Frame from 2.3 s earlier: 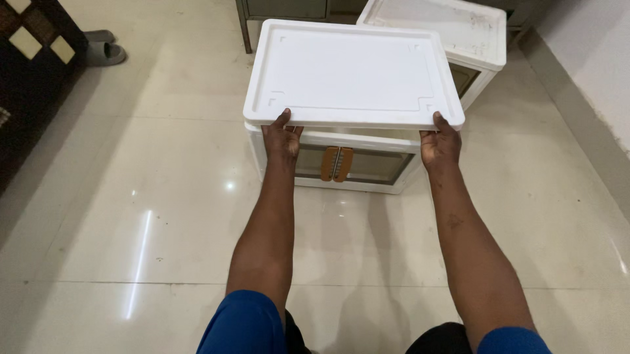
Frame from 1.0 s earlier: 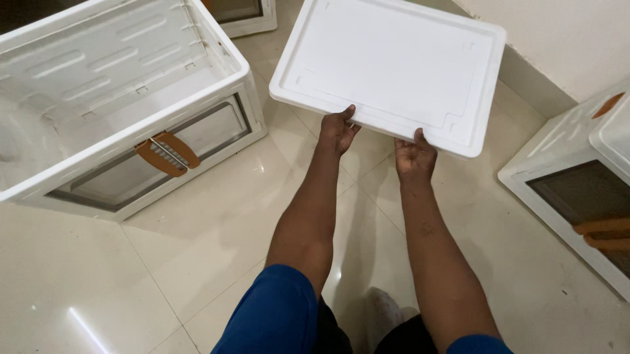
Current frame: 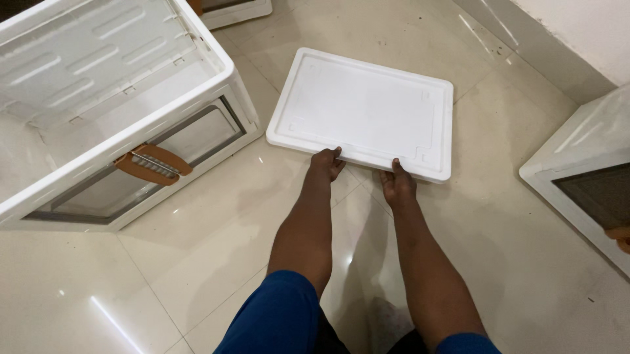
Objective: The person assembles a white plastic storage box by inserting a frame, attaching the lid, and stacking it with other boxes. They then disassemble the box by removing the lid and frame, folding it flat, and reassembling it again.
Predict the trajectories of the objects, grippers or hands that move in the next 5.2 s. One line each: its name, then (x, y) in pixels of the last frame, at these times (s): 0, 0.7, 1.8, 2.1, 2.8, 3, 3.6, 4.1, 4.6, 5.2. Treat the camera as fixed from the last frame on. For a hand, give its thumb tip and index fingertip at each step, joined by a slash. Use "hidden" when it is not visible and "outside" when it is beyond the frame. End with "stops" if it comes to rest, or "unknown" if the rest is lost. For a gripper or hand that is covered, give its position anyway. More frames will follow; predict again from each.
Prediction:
white plastic box lid: (362, 111) (403, 172) stops
white rectangular rim frame: (89, 93) (89, 93) (126, 109) (129, 107) (112, 109) (116, 109) (77, 89) (59, 83) (91, 45) outside
left hand: (339, 149)/(335, 151) (281, 111)/(283, 104) (11, 284)/(8, 285) (7, 287)/outside outside outside (8, 269)/outside (3, 262)/outside (10, 223)/outside (281, 81)/(241, 58)
right hand: (396, 160)/(394, 160) (316, 108)/(312, 98) (251, 119)/(259, 96) (260, 114)/(263, 95) (258, 90)/(253, 76) (261, 86)/(255, 71) (267, 89)/(258, 70) (265, 89)/(262, 64) (321, 65)/(325, 30) (516, 82)/(518, 77)

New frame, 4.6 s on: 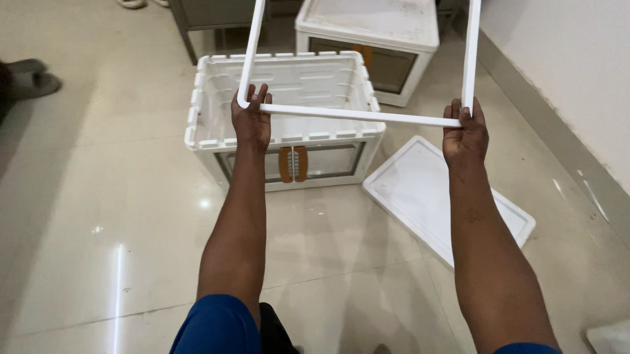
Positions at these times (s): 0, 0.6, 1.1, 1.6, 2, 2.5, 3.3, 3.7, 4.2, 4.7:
white rectangular rim frame: (359, 44) (542, 104) (502, 159) (485, 184) (478, 195) (462, 188) (472, 230) stops
left hand: (257, 95)/(245, 85) (434, 108)/(415, 89) (426, 142)/(411, 129) (416, 167)/(403, 154) (402, 185)/(399, 181) (399, 171)/(394, 166) (303, 113)/(300, 104) (241, 122)/(233, 109) (182, 141)/(165, 140) (171, 144)/(165, 144)
right hand: (462, 111)/(471, 98) (580, 187)/(583, 187) (530, 223)/(530, 229) (506, 244)/(510, 250) (492, 258)/(493, 258) (463, 245)/(458, 245) (386, 126)/(380, 121) (314, 151)/(315, 136) (304, 149)/(303, 139) (313, 147)/(307, 148)

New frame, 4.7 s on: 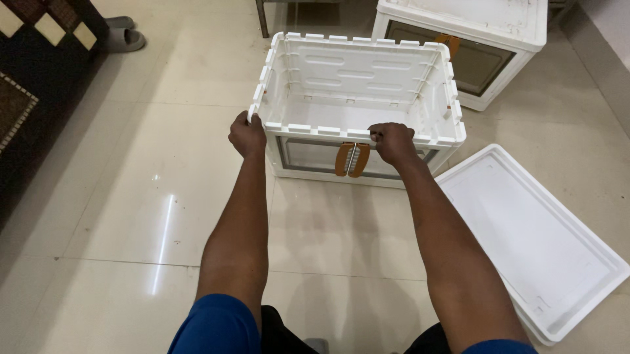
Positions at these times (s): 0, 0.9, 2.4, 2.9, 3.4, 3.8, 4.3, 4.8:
white foldable storage box with orange handles: (356, 110) (349, 126) (361, 138) (374, 147) (363, 150) (359, 149) (354, 144) (363, 140)
left hand: (255, 116)/(248, 115) (253, 125)/(250, 113) (250, 128)/(249, 115) (245, 127)/(248, 116) (247, 125)/(250, 115) (252, 134)/(249, 119) (250, 136)/(242, 119) (255, 135)/(254, 121)
right hand: (378, 138)/(371, 138) (400, 129)/(402, 122) (371, 113)/(376, 90) (369, 104)/(384, 69) (370, 124)/(375, 93) (370, 141)/(372, 107) (340, 167)/(331, 150) (354, 144)/(348, 133)

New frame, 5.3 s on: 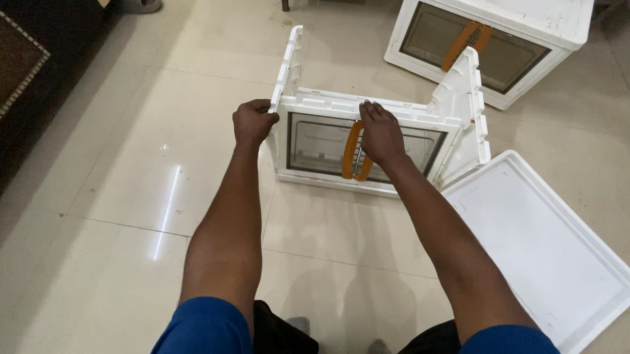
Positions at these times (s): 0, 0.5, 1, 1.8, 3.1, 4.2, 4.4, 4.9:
white rectangular rim frame: (543, 246) (543, 246) (543, 246) (543, 246) (543, 246) (539, 265) (544, 253) (460, 152)
white foldable storage box with orange handles: (366, 133) (352, 133) (347, 133) (348, 133) (355, 137) stops
left hand: (274, 117)/(272, 104) (256, 116)/(250, 104) (291, 122)/(280, 105) (334, 147)/(326, 135) (340, 199)/(331, 184) (403, 210)/(401, 206) (400, 208)/(398, 206) (377, 161)/(360, 160)
right hand: (373, 131)/(363, 105) (378, 135)/(376, 107) (457, 124)/(471, 112) (385, 140)/(396, 135) (370, 176)/(366, 164) (478, 298)/(476, 285) (488, 274)/(487, 260) (417, 190)/(410, 176)

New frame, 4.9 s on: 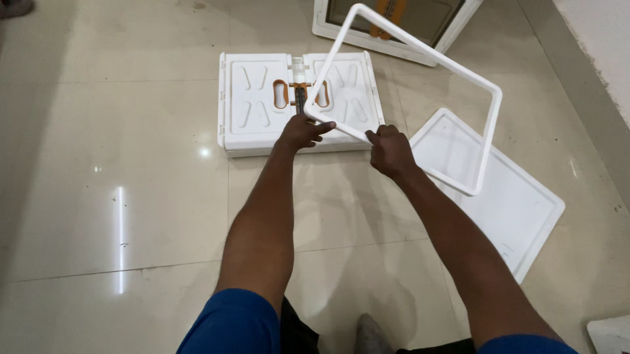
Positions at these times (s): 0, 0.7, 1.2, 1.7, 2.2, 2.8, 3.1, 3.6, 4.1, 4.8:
white plastic box lid: (477, 192) (477, 192) (477, 192) (477, 192) (474, 187) (421, 120) (355, 88) (278, 86) (277, 100) (289, 103)
white rectangular rim frame: (406, 98) (290, 103) (278, 98) (278, 99) (307, 93) (273, 102) (273, 102) (273, 102) (273, 102) hidden
white foldable storage box with orange handles: (299, 102) (299, 102) (299, 102) (299, 102) (299, 102) (299, 102) (299, 102) (299, 102) (299, 102) (292, 121)
left hand: (332, 126)/(315, 128) (240, 145)/(232, 152) (242, 148)/(235, 154) (246, 147)/(238, 155) (303, 140)/(297, 146) (330, 118)/(325, 131) (283, 107)/(286, 110) (217, 128)/(218, 127) (221, 147)/(222, 157) (217, 158)/(205, 155)
right hand: (376, 146)/(367, 133) (291, 145)/(287, 143) (321, 142)/(320, 142) (351, 152)/(349, 145) (421, 210)/(425, 203) (367, 139)/(373, 125) (321, 140)/(310, 123) (370, 116)/(397, 114) (368, 128)/(374, 126) (371, 137)/(373, 138)

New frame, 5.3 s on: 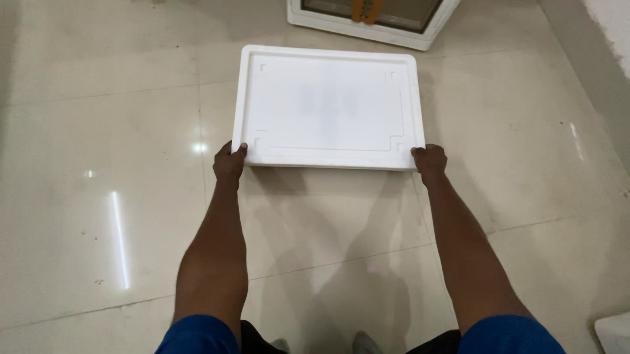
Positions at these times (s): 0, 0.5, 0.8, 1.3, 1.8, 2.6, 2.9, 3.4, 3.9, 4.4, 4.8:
white plastic box lid: (329, 106) (435, 108) (497, 138) stops
white foldable storage box with orange handles: (329, 116) (430, 117) (489, 142) stops
white storage box with stained lid: (370, 16) (370, 16) (370, 16) (370, 16) (370, 16) (370, 16) (370, 16) outside outside outside hidden
left hand: (245, 144)/(238, 141) (363, 153)/(341, 136) (382, 145)/(373, 140) (282, 80)/(291, 82) (186, 35)/(227, 38) outside outside outside outside outside outside
right hand: (413, 149)/(416, 154) (455, 178)/(451, 187) (427, 165)/(426, 177) (433, 86)/(426, 103) outside/(511, 24) outside/(387, 3) outside outside (479, 8)/(525, 25) (525, 15)/(531, 16) outside

